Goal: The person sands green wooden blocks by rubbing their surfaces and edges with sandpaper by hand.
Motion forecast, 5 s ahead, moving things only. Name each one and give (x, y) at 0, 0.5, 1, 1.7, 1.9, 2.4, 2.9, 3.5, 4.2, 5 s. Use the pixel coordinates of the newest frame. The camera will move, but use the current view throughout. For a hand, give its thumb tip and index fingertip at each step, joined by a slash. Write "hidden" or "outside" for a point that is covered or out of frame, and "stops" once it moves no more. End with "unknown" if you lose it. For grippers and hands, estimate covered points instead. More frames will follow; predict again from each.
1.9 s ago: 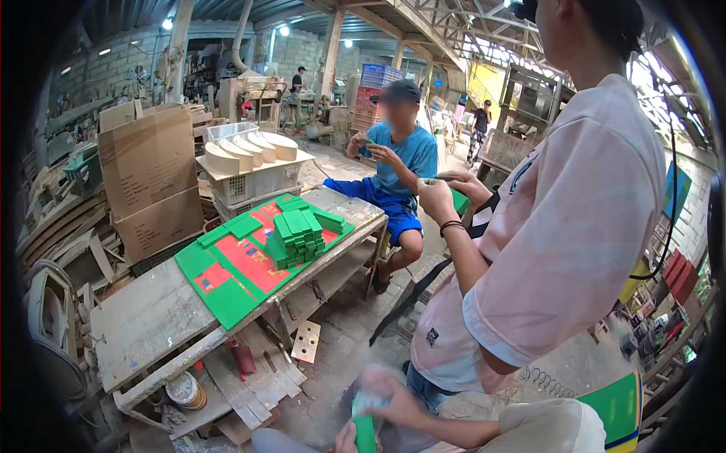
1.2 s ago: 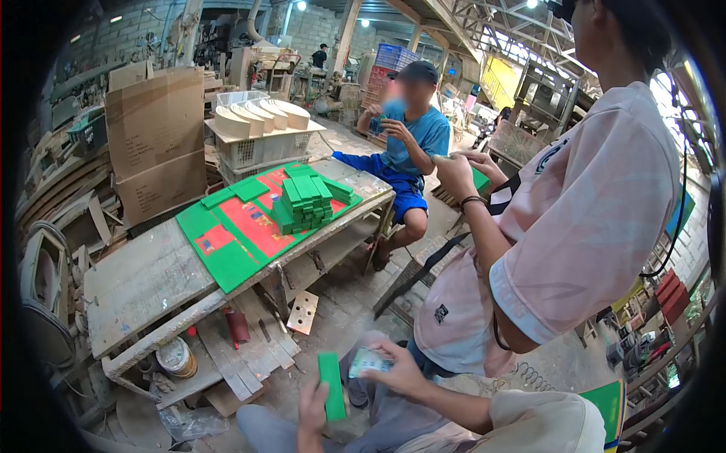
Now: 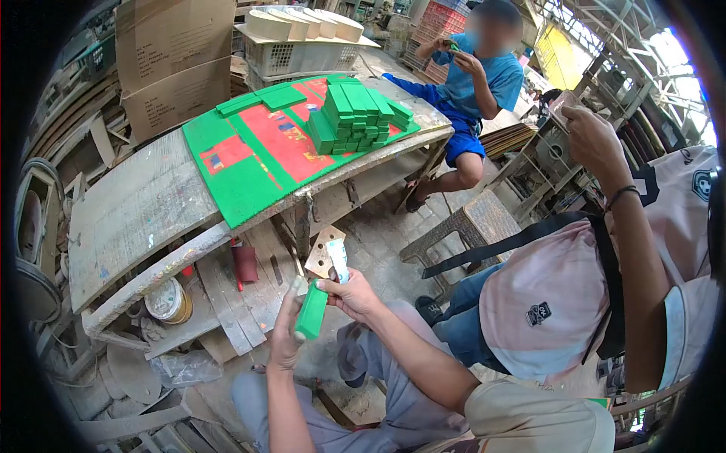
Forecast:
green wooden block: (312, 310) (296, 298) (298, 296) (293, 295) (319, 303) (307, 304) (291, 301) (304, 308) (298, 309) (299, 305)
piece of blue-white sandpaper: (338, 259) (318, 262) (307, 293) (306, 303) (324, 272) (314, 290) (303, 308) (322, 294) (318, 293) (311, 297)
left hand: (305, 333)/(299, 281) (305, 310)/(277, 280) (319, 309)/(291, 274) (319, 311)/(283, 270) (336, 331)/(311, 283) (317, 324)/(297, 276) (302, 318)/(285, 272) (302, 320)/(305, 278) (302, 331)/(295, 276) (310, 308)/(295, 277)
right hand: (318, 282)/(322, 273) (319, 263)/(318, 287) (299, 293)/(303, 306) (295, 307)/(297, 318) (315, 271)/(316, 282) (304, 295)/(309, 301) (290, 316)/(298, 314) (306, 298)/(311, 297) (304, 301)/(309, 304) (299, 307)/(305, 315)

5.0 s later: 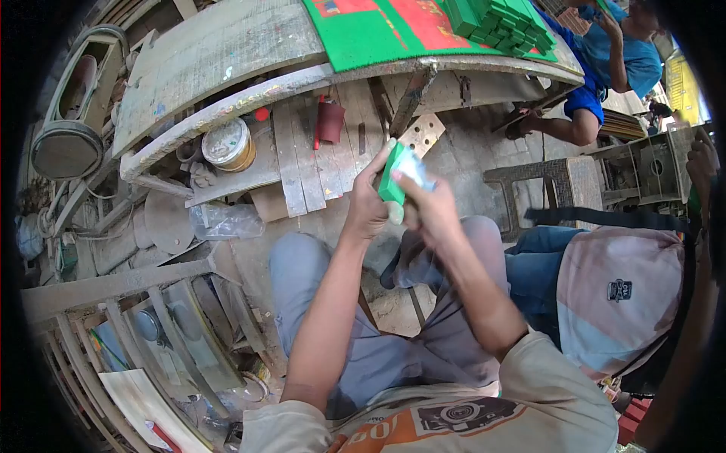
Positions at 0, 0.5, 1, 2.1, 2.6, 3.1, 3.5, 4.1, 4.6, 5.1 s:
green wooden block: (394, 176) (398, 176) (393, 175) (389, 170) (398, 167) (412, 177) (412, 179) (419, 184) (414, 180) (402, 173)
piece of blue-white sandpaper: (413, 171) (414, 169) (408, 182) (411, 167) (424, 162) (428, 147) (432, 149) (435, 155) (432, 156) (421, 172)
left hand: (408, 183)/(399, 144) (418, 199)/(395, 144) (413, 215)/(391, 144) (387, 201)/(388, 141) (413, 195)/(396, 139) (432, 210)/(409, 146) (427, 209)/(410, 148) (440, 225)/(416, 152) (431, 219)/(411, 152) (425, 214)/(402, 144)
right hand: (394, 178)/(397, 189) (397, 174)/(401, 183) (392, 185)/(398, 194) (393, 169)/(397, 169) (417, 158)/(413, 166) (421, 141)/(415, 148) (423, 149)/(416, 155) (428, 149)/(424, 157) (426, 151)/(422, 159) (414, 163)/(408, 173)

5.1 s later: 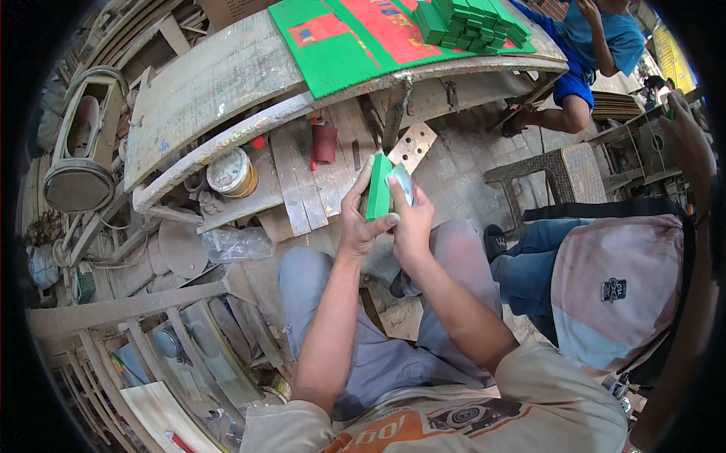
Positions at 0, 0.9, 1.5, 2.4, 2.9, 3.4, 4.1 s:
green wooden block: (379, 187) (382, 189) (364, 182) (375, 180) (371, 177) (382, 186) (388, 192)
piece of blue-white sandpaper: (402, 182) (410, 171) (397, 174) (376, 200) (380, 191) (403, 168) (396, 188)
left hand: (400, 222)/(380, 159) (395, 232)/(378, 159) (342, 223)/(369, 156) (355, 221)/(378, 164) (330, 204)/(385, 161) (397, 223)/(371, 153) (399, 233)/(379, 155)
right hand: (394, 175)/(391, 185) (398, 171)/(398, 178) (400, 167)/(405, 180) (361, 205)/(374, 205) (371, 190)/(389, 198) (404, 164)/(412, 180) (381, 203)/(391, 199)

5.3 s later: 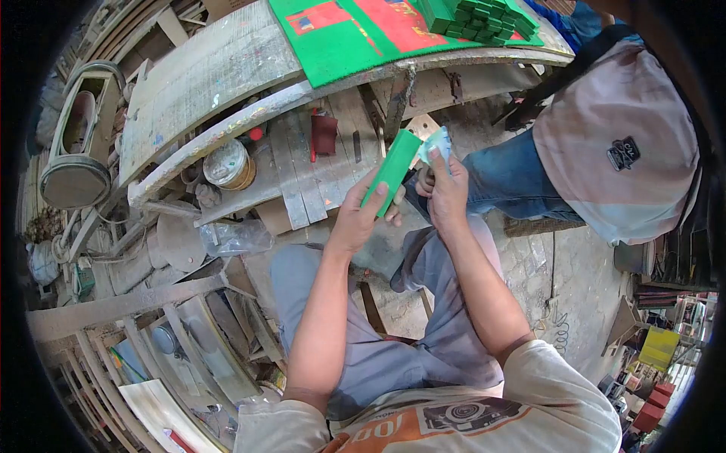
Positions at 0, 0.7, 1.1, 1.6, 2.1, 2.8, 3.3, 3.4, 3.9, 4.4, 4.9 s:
green wooden block: (391, 172) (398, 176) (391, 178) (391, 182) (395, 180) (396, 191) (395, 189) (394, 188) (392, 188) (389, 191) (400, 194)
piece of blue-white sandpaper: (434, 147) (419, 155) (417, 154) (420, 156) (431, 151) (437, 144) (424, 152) (435, 147) (418, 151) (405, 172) (444, 142)
left hand: (382, 183)/(398, 166) (389, 178)/(404, 189) (393, 180)/(396, 188) (396, 180)/(397, 183) (391, 177)/(403, 183) (378, 169)/(412, 192) (377, 168)/(409, 189) (378, 166)/(410, 188) (378, 168)/(405, 189) (380, 165)/(402, 188) (389, 172)/(414, 193)
right hand: (433, 149)/(425, 154) (410, 158)/(410, 164) (406, 161)/(408, 168) (407, 163)/(409, 164) (417, 158)/(418, 161) (420, 151)/(422, 155) (410, 158)/(431, 168) (413, 155)/(434, 166) (404, 161)/(427, 164) (394, 179)/(423, 181) (432, 145)/(444, 152)

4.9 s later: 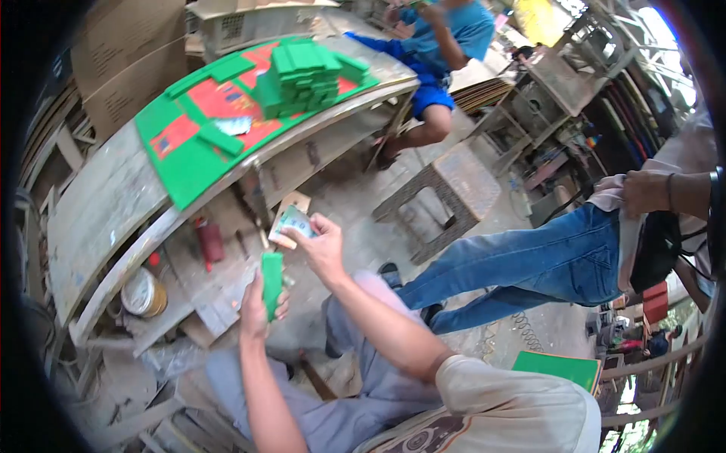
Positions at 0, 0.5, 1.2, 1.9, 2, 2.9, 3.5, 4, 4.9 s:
green wooden block: (271, 283) (265, 279) (260, 281) (243, 277) (245, 275) (278, 293) (253, 286) (252, 301) (256, 256)
piece of blue-white sandpaper: (295, 223) (262, 252) (263, 253) (264, 245) (277, 232) (282, 247) (251, 252) (238, 270) (266, 227)
left hand: (255, 268)/(284, 278) (246, 265)/(264, 263) (238, 268)/(261, 260) (238, 273)/(229, 264) (241, 277)/(229, 268) (266, 284)/(283, 281) (245, 269)/(260, 270) (240, 281)/(252, 284) (264, 255)/(260, 245)
right hand: (285, 230)/(299, 231) (256, 259)/(260, 259) (258, 264)/(275, 260) (264, 285)/(263, 256) (270, 272)/(268, 243) (281, 265)/(284, 251) (244, 257)/(260, 260) (237, 272)/(251, 269) (260, 224)/(275, 222)

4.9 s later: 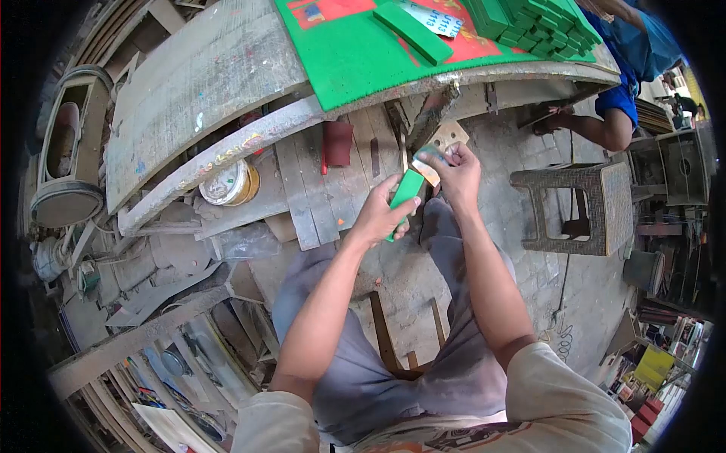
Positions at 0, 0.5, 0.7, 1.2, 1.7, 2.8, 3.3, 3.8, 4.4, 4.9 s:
green wooden block: (405, 197) (388, 185) (391, 182) (395, 181) (394, 175) (398, 183) (405, 187) (374, 172) (367, 169) (385, 174)
piece of blue-white sandpaper: (429, 163) (417, 161) (435, 153) (427, 156) (442, 149) (439, 149) (460, 146) (412, 212) (434, 158) (405, 179)
left hand: (419, 202)/(414, 184) (400, 192)/(391, 167) (400, 183)/(393, 160) (406, 185)/(398, 167) (405, 177)/(398, 157) (395, 169)/(406, 157) (402, 173)/(413, 165) (361, 159)/(378, 163) (355, 163)/(370, 161) (374, 162)/(391, 172)
right hand: (423, 157)/(442, 162) (404, 166)/(412, 168) (425, 154)/(428, 155) (414, 163)/(423, 166) (429, 150)/(441, 160) (427, 150)/(437, 158) (445, 143)/(450, 149) (406, 225)/(414, 213) (418, 166)/(433, 171) (392, 195)/(404, 188)

